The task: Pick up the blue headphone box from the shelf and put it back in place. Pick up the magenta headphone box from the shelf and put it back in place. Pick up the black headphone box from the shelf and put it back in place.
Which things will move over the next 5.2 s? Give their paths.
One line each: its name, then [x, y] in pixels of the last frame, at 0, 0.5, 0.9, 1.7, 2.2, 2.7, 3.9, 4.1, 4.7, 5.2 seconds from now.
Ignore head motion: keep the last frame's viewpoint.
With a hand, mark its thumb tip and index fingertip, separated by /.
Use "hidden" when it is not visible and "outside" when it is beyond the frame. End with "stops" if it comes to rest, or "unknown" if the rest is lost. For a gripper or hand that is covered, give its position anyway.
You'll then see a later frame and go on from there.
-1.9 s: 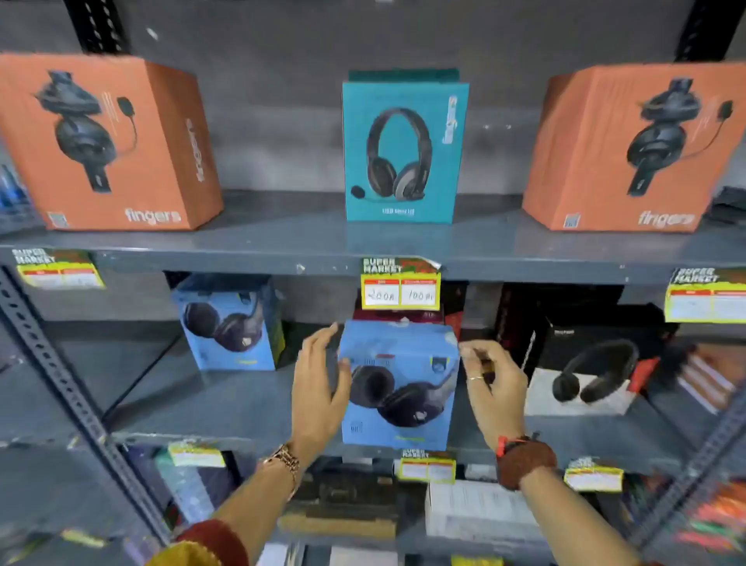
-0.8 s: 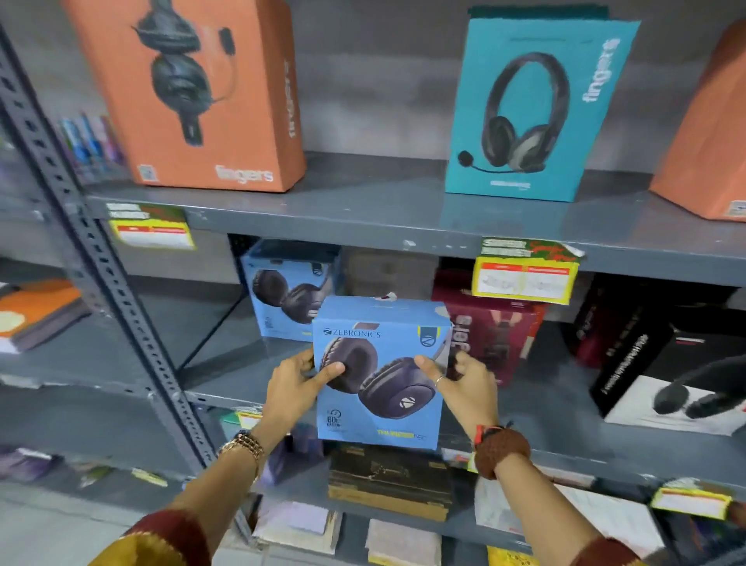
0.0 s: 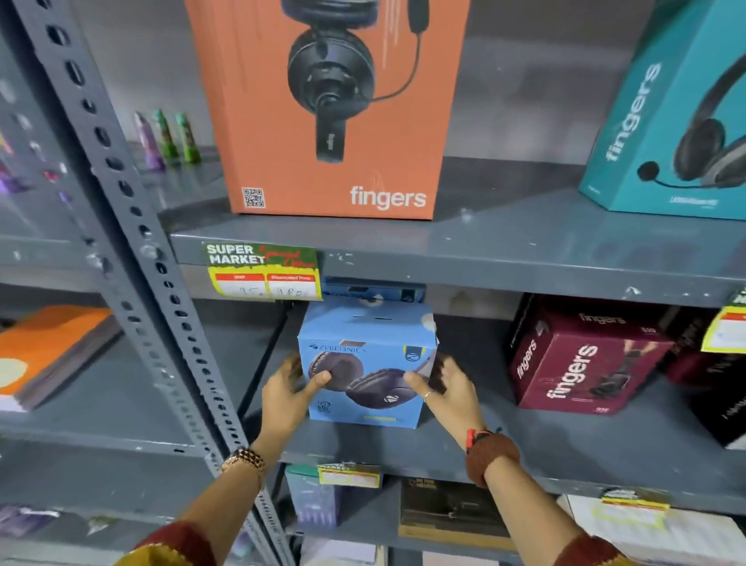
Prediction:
blue headphone box: [367, 366] [334, 359] stops
magenta headphone box: [586, 362] [586, 362] [588, 367] [603, 460] [505, 378] [492, 380] stops
black headphone box: [725, 411] [725, 411] [725, 411] [725, 411] [725, 411] [725, 411] outside outside outside [665, 389]
left hand: [328, 376]/[314, 358] [455, 437]/[457, 427] [549, 371]/[528, 350] [511, 444]/[532, 427] [454, 418]/[463, 377] [508, 461]/[513, 433] outside outside outside [625, 409]/[592, 363]
right hand: [405, 377]/[417, 359] [599, 437]/[600, 424] [644, 372]/[643, 358] [710, 451]/[667, 417] [558, 406]/[563, 371] [640, 461]/[632, 422] outside outside outside [727, 401]/[722, 402]

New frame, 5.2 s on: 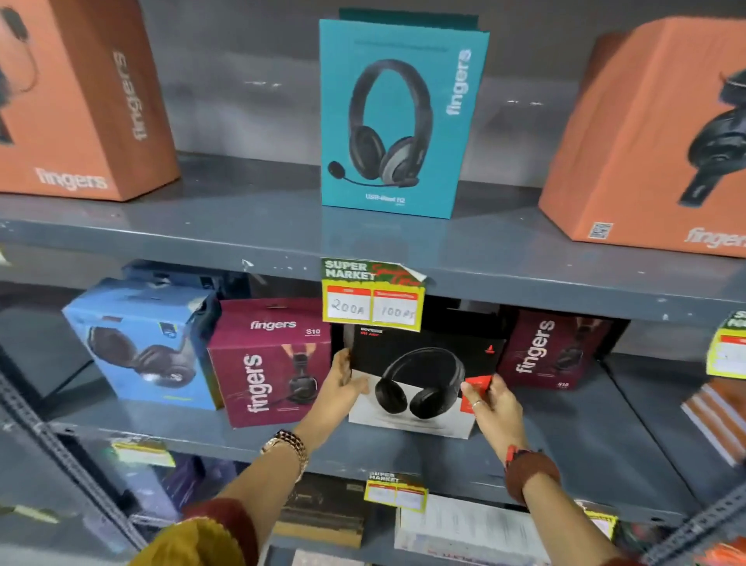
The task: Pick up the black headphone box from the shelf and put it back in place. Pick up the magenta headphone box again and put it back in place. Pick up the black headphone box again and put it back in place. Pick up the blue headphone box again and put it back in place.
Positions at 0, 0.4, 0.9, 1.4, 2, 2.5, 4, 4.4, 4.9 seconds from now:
magenta headphone box: [273, 364] [273, 364] [279, 363] [314, 466] [565, 417] [550, 399] [591, 401] stops
black headphone box: [422, 376] [425, 379] [425, 379] [425, 379] [425, 379] [425, 379] [396, 381] stops
left hand: [363, 390]/[355, 348] [279, 438]/[281, 409] [197, 347]/[223, 349] [204, 510]/[256, 477] [622, 428]/[590, 434] [594, 399]/[571, 404] [313, 365]/[325, 360] [290, 387]/[303, 379] [91, 385]/[106, 381]
right hand: [464, 386]/[469, 389] [405, 427]/[414, 438] [308, 354]/[330, 341] [415, 453]/[399, 465] [728, 436]/[689, 427] [741, 418]/[694, 458] [488, 510]/[492, 483] [456, 449]/[450, 433] [277, 416]/[282, 403]

